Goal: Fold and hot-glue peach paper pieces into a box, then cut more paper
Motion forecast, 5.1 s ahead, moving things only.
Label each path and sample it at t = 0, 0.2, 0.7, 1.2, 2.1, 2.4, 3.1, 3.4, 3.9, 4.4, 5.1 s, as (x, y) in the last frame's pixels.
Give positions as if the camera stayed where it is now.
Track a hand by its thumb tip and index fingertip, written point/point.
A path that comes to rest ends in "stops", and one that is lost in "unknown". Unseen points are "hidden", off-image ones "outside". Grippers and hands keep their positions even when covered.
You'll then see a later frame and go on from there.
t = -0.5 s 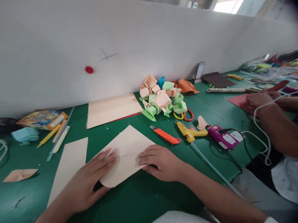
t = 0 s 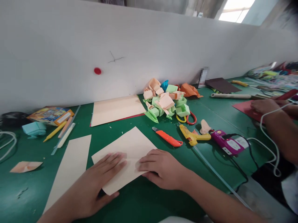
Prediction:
square peach paper sheet: (126, 159) (126, 158) (116, 165) (115, 179) (131, 176) (134, 181) (132, 178) (130, 177) (132, 175) stops
left hand: (115, 190)/(126, 163) (111, 185)/(127, 167) unknown
right hand: (143, 173)/(138, 172) (143, 175)/(138, 175) (152, 169)/(142, 167) (149, 191)/(143, 195) (141, 201)/(152, 199) (145, 175)/(157, 177) (149, 174)/(138, 158) (144, 182)/(136, 166) (144, 176)/(135, 162) (146, 175)/(137, 165) (138, 169)/(131, 154)

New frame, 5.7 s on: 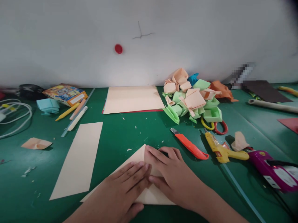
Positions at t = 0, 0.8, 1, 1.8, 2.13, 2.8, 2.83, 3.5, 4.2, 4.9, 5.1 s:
square peach paper sheet: (146, 181) (147, 182) (145, 184) (138, 183) (137, 183) (147, 184) (147, 183) (144, 180) (150, 180) (146, 151) (145, 142)
left hand: (141, 202)/(155, 179) (141, 222)/(155, 181) outside/(155, 181) outside/(91, 200) (58, 222)/(81, 202) (138, 181)/(149, 166) (138, 182)/(149, 166) (134, 179)/(149, 164) (140, 194)/(151, 164) (138, 169)/(152, 163) (139, 166)/(153, 157)
right hand: (152, 175)/(145, 152) (152, 176)/(145, 153) (152, 176)/(145, 153) (155, 176)/(147, 153) (155, 176)/(146, 153) (153, 176)/(147, 153) (153, 175)/(147, 153) outside/(134, 189) outside/(187, 208) (184, 193)/(171, 173) (161, 196)/(152, 163)

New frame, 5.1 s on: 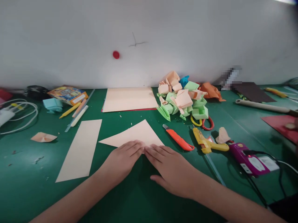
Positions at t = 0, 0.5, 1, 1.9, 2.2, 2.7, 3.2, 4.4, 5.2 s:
square peach paper sheet: (138, 136) (137, 140) (139, 141) (138, 141) (138, 142) (138, 139) (137, 154) (146, 145) (144, 150)
left hand: (133, 156)/(145, 149) (115, 169)/(134, 151) (91, 161)/(104, 145) (113, 149)/(113, 136) (110, 147)/(111, 136) (107, 144)/(108, 141) (104, 157)/(118, 148) (121, 145)/(119, 136) (120, 147)/(116, 152)
right hand: (150, 180)/(144, 154) (153, 178)/(144, 156) (156, 175)/(145, 156) (162, 163)/(147, 152) (163, 155)/(155, 136) (170, 151)/(159, 143) (166, 163)/(147, 158) (169, 140)/(163, 141) (172, 136)/(170, 138)

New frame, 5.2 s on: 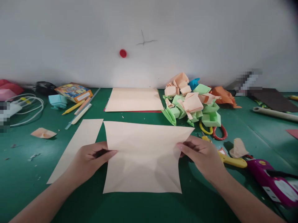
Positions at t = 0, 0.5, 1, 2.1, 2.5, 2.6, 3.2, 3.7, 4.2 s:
square peach paper sheet: (144, 157) (144, 153) (144, 167) (146, 161) (145, 153) stops
left hand: (118, 152)/(114, 156) (115, 148)/(114, 148) (89, 200)/(115, 177) (125, 182)/(140, 164) (124, 167)/(135, 157) (124, 168)/(135, 157) (120, 172)/(135, 157) (118, 164)/(130, 159) (118, 163)/(130, 158)
right hand: (178, 144)/(175, 146) (176, 149)/(171, 152) (179, 150)/(164, 154) (179, 164)/(159, 155) (171, 163)/(155, 155) (168, 165)/(153, 158) (169, 168)/(153, 164) (168, 168)/(155, 160) (168, 168)/(155, 159)

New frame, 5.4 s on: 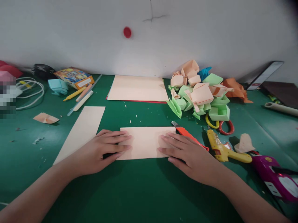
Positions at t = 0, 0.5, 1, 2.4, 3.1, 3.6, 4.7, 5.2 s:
square peach paper sheet: (147, 143) (147, 143) (147, 143) (143, 144) (146, 143) (147, 142) (160, 134) (151, 143)
left hand: (119, 152)/(131, 147) (118, 152)/(130, 147) (119, 152)/(131, 148) (130, 144)/(141, 133) (115, 145)/(131, 134) (123, 155)/(131, 134) (111, 138)/(129, 118) (129, 138)/(128, 138)
right hand: (171, 157)/(159, 149) (172, 155)/(160, 149) (172, 155)/(160, 149) (147, 146)/(144, 128) (174, 131)/(171, 129) (188, 137)/(179, 132) (183, 130)/(182, 144) (173, 135)/(167, 136)

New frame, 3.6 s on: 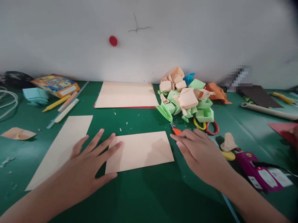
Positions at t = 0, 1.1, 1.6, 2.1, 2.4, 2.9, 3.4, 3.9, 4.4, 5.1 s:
square peach paper sheet: (139, 151) (151, 143) (142, 153) (142, 155) (142, 160) (139, 158) (136, 153) (136, 149) (137, 146) (137, 147)
left hand: (114, 168)/(122, 144) (97, 154)/(118, 128) (119, 150)/(118, 149) unknown
right hand: (178, 143)/(171, 138) (173, 138)/(173, 152) (164, 143)/(159, 143) (170, 141)/(165, 141) (172, 142)/(166, 144) (167, 142)/(158, 143) (157, 163)/(141, 159) (157, 156)/(142, 150) (156, 156)/(144, 146) unknown

